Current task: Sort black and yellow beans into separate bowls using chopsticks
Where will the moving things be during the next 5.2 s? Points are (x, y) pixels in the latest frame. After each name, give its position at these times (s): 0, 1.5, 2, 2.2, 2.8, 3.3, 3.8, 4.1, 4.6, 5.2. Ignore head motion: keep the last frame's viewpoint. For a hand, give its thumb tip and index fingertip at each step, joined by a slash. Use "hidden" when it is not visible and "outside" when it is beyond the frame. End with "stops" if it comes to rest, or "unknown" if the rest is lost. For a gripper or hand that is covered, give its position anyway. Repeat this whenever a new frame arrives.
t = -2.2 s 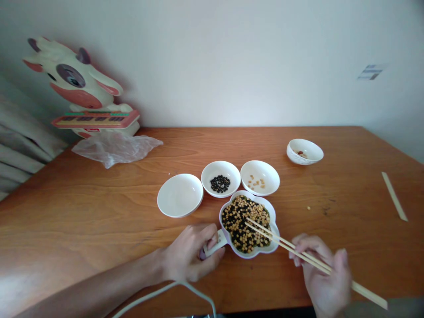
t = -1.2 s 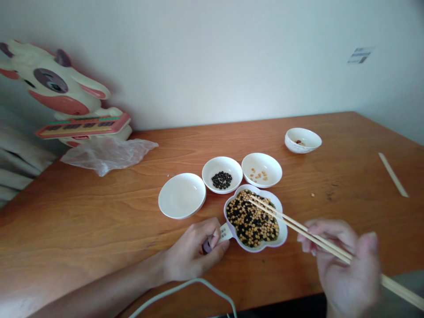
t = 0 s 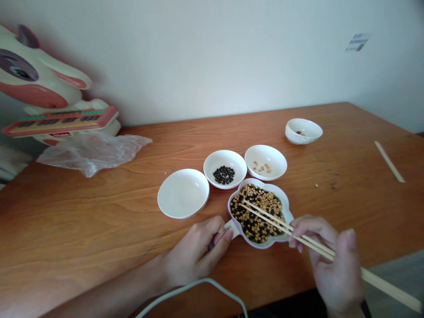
pair of wooden chopsticks: (321, 250) (309, 240) (308, 240) (311, 242) (330, 225) (326, 241) (319, 245) (319, 245) (319, 243) (319, 252)
right hand: (356, 234)/(296, 241) (348, 228)/(287, 229) (343, 230)/(285, 232) (355, 235)/(289, 234) (410, 245)/(321, 216) (401, 257)/(312, 231) (407, 273)/(307, 246) (396, 261)/(304, 245) (393, 256)/(305, 244) (404, 272)/(306, 252)

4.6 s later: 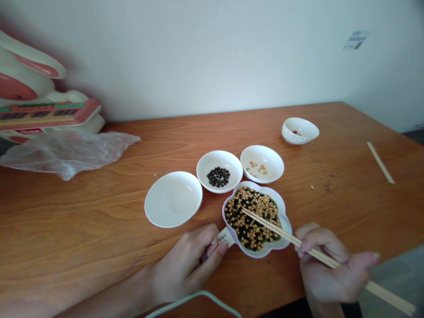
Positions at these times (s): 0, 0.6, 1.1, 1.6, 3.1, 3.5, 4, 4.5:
pair of wooden chopsticks: (318, 254) (319, 263) (321, 261) (321, 260) (320, 258) (325, 262) (356, 243) (372, 256)
right hand: (398, 273)/(303, 254) (410, 292)/(304, 262) (392, 272)/(304, 260) (399, 277)/(304, 257) (382, 263)/(304, 256) (399, 273)/(310, 261) outside/(346, 241) outside/(368, 257)

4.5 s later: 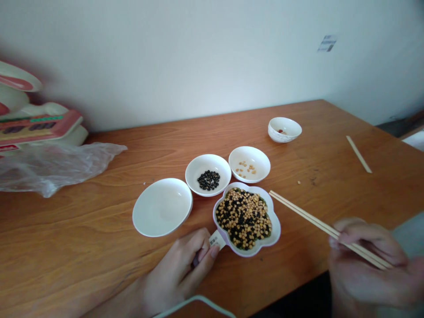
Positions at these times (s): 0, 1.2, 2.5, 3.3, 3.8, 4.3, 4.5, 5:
pair of wooden chopsticks: (348, 243) (354, 268) (352, 284) (349, 277) (353, 279) (318, 231) (301, 230) (314, 249)
right hand: outside/(344, 245) outside/(329, 264) (365, 285)/(322, 277) (369, 273)/(325, 272) (411, 296)/(332, 279) (417, 247)/(295, 225) (351, 218)/(276, 218) (374, 243)/(293, 248)

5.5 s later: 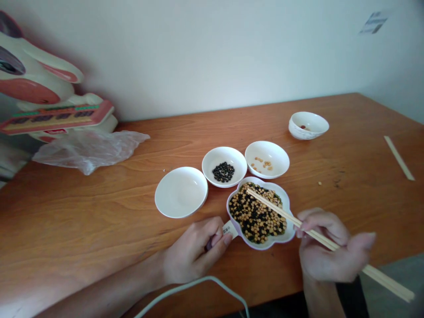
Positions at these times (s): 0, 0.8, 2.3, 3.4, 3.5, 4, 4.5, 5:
pair of wooden chopsticks: (321, 238) (298, 243) (298, 242) (296, 241) (295, 241) (295, 242) (297, 242) (333, 236)
right hand: (384, 241)/(304, 233) (348, 243)/(283, 239) (356, 249)/(283, 240) (342, 237)/(280, 239) (342, 237)/(280, 239) (352, 245)/(281, 240) (353, 244)/(283, 241) outside/(331, 236)

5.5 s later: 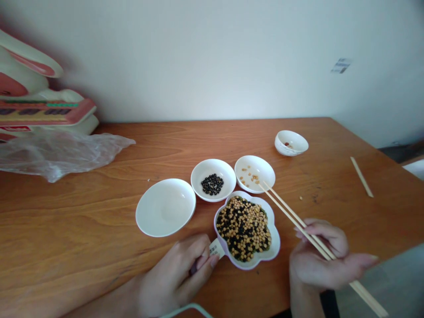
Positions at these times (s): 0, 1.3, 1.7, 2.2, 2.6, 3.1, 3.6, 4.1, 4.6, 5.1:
pair of wooden chopsticks: (318, 244) (287, 262) (287, 262) (284, 260) (284, 262) (285, 263) (285, 262) stops
right hand: (383, 266)/(310, 236) (333, 278)/(269, 255) (337, 278)/(272, 256) (329, 271)/(269, 256) (324, 266)/(268, 255) (330, 269)/(269, 256) (333, 275)/(270, 257) (323, 257)/(270, 248) (330, 262)/(272, 250) (332, 267)/(270, 252)

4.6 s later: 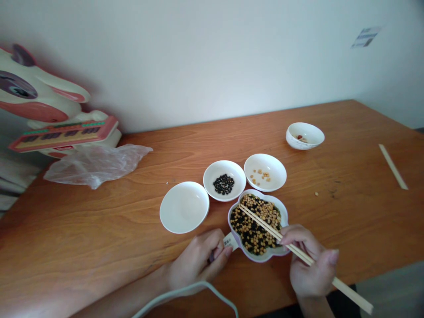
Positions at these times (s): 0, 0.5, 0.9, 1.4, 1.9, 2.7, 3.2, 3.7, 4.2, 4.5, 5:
pair of wooden chopsticks: (299, 254) (297, 256) (297, 255) (297, 257) (297, 257) (298, 256) (297, 256) (299, 257) (333, 244) (324, 256) (290, 256)
right hand: (342, 260)/(284, 247) (343, 265)/(281, 248) (336, 259)/(281, 249) (341, 265)/(281, 249) (341, 265)/(281, 250) (341, 264)/(281, 250) (339, 264)/(280, 250) (345, 266)/(283, 252) outside/(330, 238) (421, 317)/(326, 261) (349, 275)/(284, 256)

